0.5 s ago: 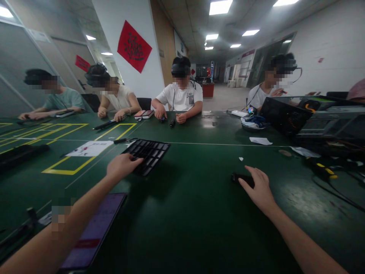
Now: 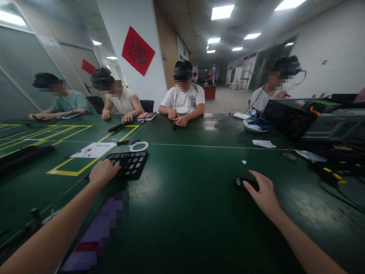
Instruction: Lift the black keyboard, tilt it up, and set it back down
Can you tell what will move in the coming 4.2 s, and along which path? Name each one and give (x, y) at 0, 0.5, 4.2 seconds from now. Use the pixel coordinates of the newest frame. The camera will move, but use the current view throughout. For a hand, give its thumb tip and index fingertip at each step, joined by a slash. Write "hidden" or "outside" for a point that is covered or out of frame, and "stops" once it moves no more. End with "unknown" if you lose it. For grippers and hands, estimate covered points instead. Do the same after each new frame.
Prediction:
black keyboard: (121, 165) (118, 167) (243, 202)
left hand: (121, 164)/(115, 169) (147, 183)/(154, 184) (215, 196)/(219, 197)

